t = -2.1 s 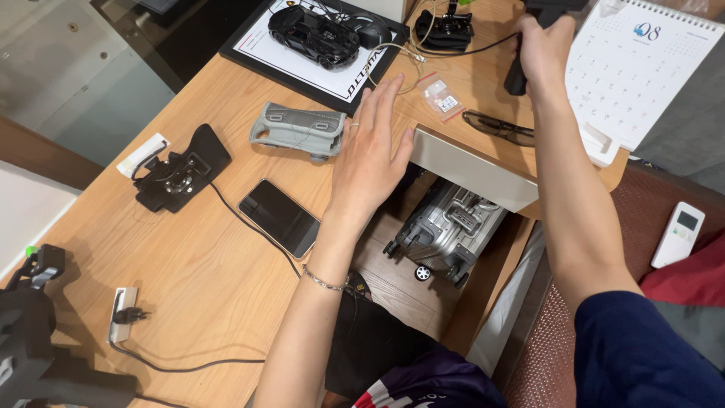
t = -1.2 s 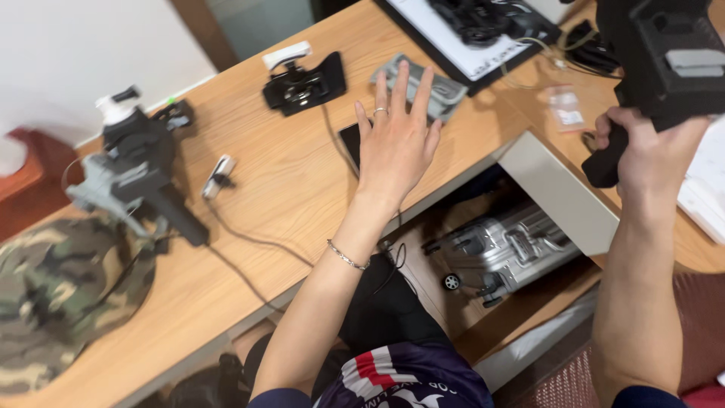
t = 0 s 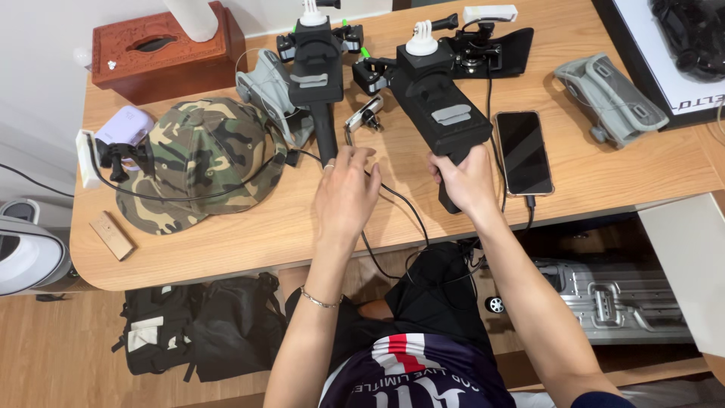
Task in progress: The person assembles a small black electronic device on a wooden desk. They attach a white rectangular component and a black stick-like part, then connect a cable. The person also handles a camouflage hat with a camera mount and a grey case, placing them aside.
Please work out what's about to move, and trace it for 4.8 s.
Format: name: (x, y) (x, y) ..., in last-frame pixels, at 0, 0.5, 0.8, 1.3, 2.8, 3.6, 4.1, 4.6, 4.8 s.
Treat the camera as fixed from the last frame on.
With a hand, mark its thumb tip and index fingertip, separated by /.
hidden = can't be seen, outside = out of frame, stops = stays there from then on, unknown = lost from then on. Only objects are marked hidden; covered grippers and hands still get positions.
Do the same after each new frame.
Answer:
black handheld gripper device: (437, 102) (423, 99) (421, 100) (424, 103) (433, 85) stops
black wrist strap mount: (492, 53) (492, 53) (492, 53) (492, 53) (492, 53) (473, 57) (490, 47) (487, 72) (459, 105)
white rectangular camera module with cable: (489, 14) (489, 14) (489, 14) (489, 14) (489, 14) (484, 16) (520, 0) (516, 1) (490, 23)
black thumbscrew: hidden hidden hidden hidden hidden hidden hidden (485, 17) (453, 63)
left hand: (375, 167)/(367, 155) (389, 175)/(388, 172) (393, 177)/(391, 175) (372, 169)/(369, 155) (416, 159)/(408, 139) (453, 66)/(449, 41) (463, 62)/(462, 33) (465, 59)/(458, 21) (451, 85)/(445, 62)
right hand: (431, 154)/(434, 159) (423, 147)/(423, 156) (421, 146)/(421, 154) (425, 144)/(424, 145) (441, 137)/(455, 118) (491, 31)/outside outside (550, 0)/outside (518, 41)/(519, 9)

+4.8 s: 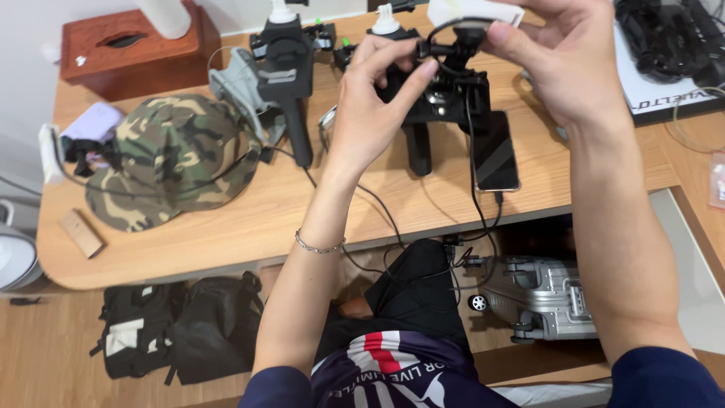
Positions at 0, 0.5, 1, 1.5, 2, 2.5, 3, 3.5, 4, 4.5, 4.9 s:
black wrist strap mount: (444, 95) (393, 163) (390, 171) (389, 179) (372, 165) (369, 168) (370, 163) (367, 168) (364, 169) (334, 176) (256, 209)
white rectangular camera module with cable: (473, 12) (393, 89) (381, 103) (376, 111) (349, 91) (357, 91) (358, 83) (372, 91) (353, 94) (303, 110) (221, 164)
black thumbscrew: (433, 49) (372, 117) (371, 132) (369, 141) (340, 123) (342, 119) (349, 107) (334, 119) (319, 131) (304, 142) (269, 170)
left hand: (431, 71)/(426, 48) (383, 130)/(378, 120) (377, 145)/(358, 137) (370, 159)/(359, 139) (376, 144)/(368, 125) (375, 146)/(371, 126) (372, 140)/(370, 119) (374, 155)/(374, 127) (369, 148)/(365, 132) (329, 166)/(323, 142) (270, 202)/(259, 182)
right hand: (494, 27)/outside (401, 123)/(400, 73) (395, 133)/(392, 85) (392, 135)/(390, 91) (394, 150)/(408, 97) (408, 140)/(407, 127) (407, 151)/(395, 124) (371, 168)/(360, 144) (378, 158)/(368, 135) (346, 152)/(342, 129) (242, 194)/(252, 165)

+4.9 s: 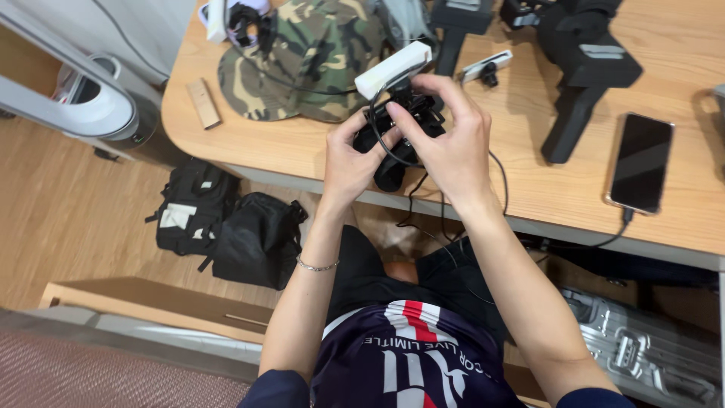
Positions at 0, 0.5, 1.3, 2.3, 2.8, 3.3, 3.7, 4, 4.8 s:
black wrist strap mount: (397, 131) (383, 159) (424, 159) (482, 153) (481, 155) (480, 156) stops
white rectangular camera module with cable: (393, 69) (368, 89) (440, 79) (500, 96) stops
black thumbscrew: (412, 99) (356, 120) (408, 117) (475, 118) (474, 120) (475, 122) (469, 123) stops
left hand: (400, 132)/(393, 108) (373, 145)/(372, 123) (408, 127)/(399, 99) (475, 124)/(471, 112) (478, 120)/(469, 117) (478, 132)/(463, 115) (466, 135)/(460, 113) (463, 137)/(461, 113) (460, 134)/(458, 116)
right hand: (393, 110)/(413, 84) (390, 118)/(384, 104) (438, 138)/(449, 116) (487, 137)/(496, 118) stops

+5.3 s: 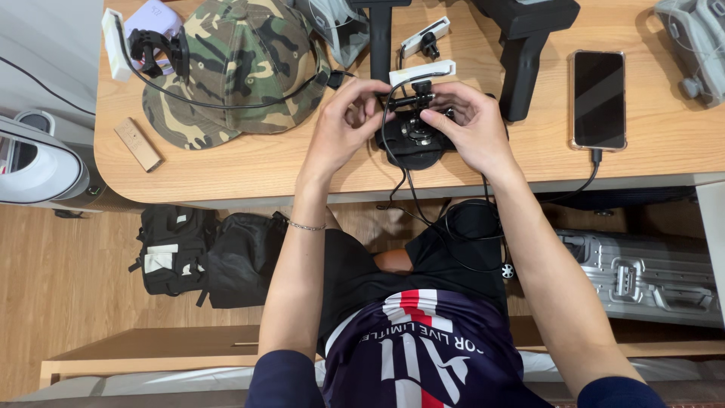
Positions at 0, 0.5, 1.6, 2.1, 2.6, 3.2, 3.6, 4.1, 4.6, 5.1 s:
black wrist strap mount: (417, 136) (419, 136) (420, 130) (421, 130) (419, 128) (419, 131) (418, 129) (419, 130) (434, 126) (447, 126)
black thumbscrew: (399, 103) (400, 103) (403, 97) (403, 97) (367, 99) (332, 117) (334, 117) (341, 114) stops
left hand: (390, 119)/(389, 95) (393, 118)/(391, 95) (398, 114)/(390, 90) (398, 119)/(393, 87) (359, 110)/(355, 94) (338, 129)/(324, 123) (341, 133)/(323, 120) (384, 135)/(377, 107) (427, 125)/(418, 102) (439, 117)/(427, 104)
right hand: (425, 117)/(428, 92) (426, 118)/(428, 93) (428, 113)/(432, 90) (428, 114)/(433, 91) (428, 114)/(435, 89) (430, 114)/(437, 89) (429, 114)/(434, 90) (431, 115)/(435, 92) (452, 126)/(456, 100) (434, 104)/(426, 52)

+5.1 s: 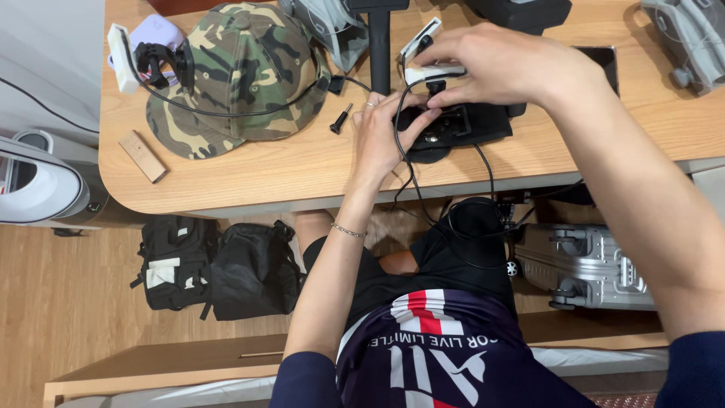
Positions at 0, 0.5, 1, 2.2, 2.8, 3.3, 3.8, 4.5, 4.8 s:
black wrist strap mount: (446, 125) (449, 126) (454, 124) (399, 112) (369, 114) (392, 115) (399, 128) (391, 134) (385, 137)
white rectangular camera module with cable: (433, 73) (429, 75) (506, 50) (582, 14) hidden hidden outside (577, 3) (581, 3)
left hand: (437, 117)/(426, 105) (436, 112)/(424, 97) (438, 123)/(427, 100) (373, 113)/(363, 91) (344, 113)/(331, 92) (368, 113)/(359, 93) (378, 123)/(369, 104) (373, 127)/(364, 108) (369, 130)/(359, 111)
right hand: (432, 105)/(422, 53) (439, 107)/(419, 60) (503, 100)/(492, 35) (567, 55)/(600, 18) unknown

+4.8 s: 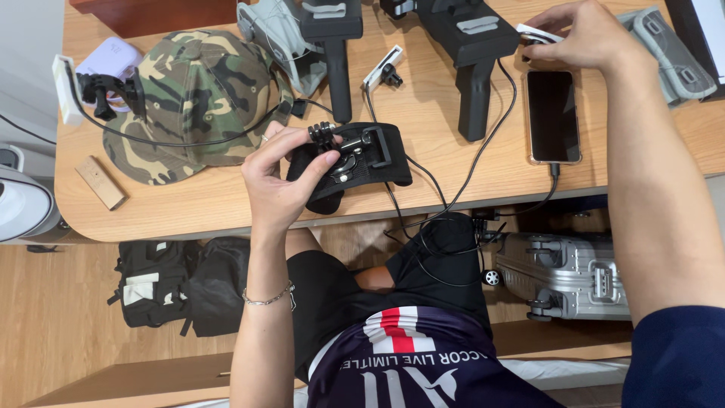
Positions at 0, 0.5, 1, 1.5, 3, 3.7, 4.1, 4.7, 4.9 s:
black wrist strap mount: (351, 161) (341, 166) (353, 164) (400, 161) (400, 153) (393, 163) stops
white rectangular camera module with cable: (539, 34) (540, 34) (536, 53) stops
black thumbscrew: (307, 143) (307, 143) (307, 143) (307, 143) (354, 132) (367, 137) (371, 133) (378, 123) (379, 123)
left hand: (335, 153)/(324, 135) (324, 160)/(308, 142) (341, 153)/(330, 134) (400, 156)/(387, 127) (343, 149)/(339, 127) (363, 151)/(361, 130) (375, 155)/(361, 112) (371, 137)/(356, 108) (374, 144)/(362, 112)
right hand: (528, 57)/(530, 25) (529, 59)/(535, 21) (598, 29)/(629, 5) (401, 140)/(407, 106) (415, 110)/(419, 91) (402, 126)/(406, 112) (407, 126)/(414, 108) stops

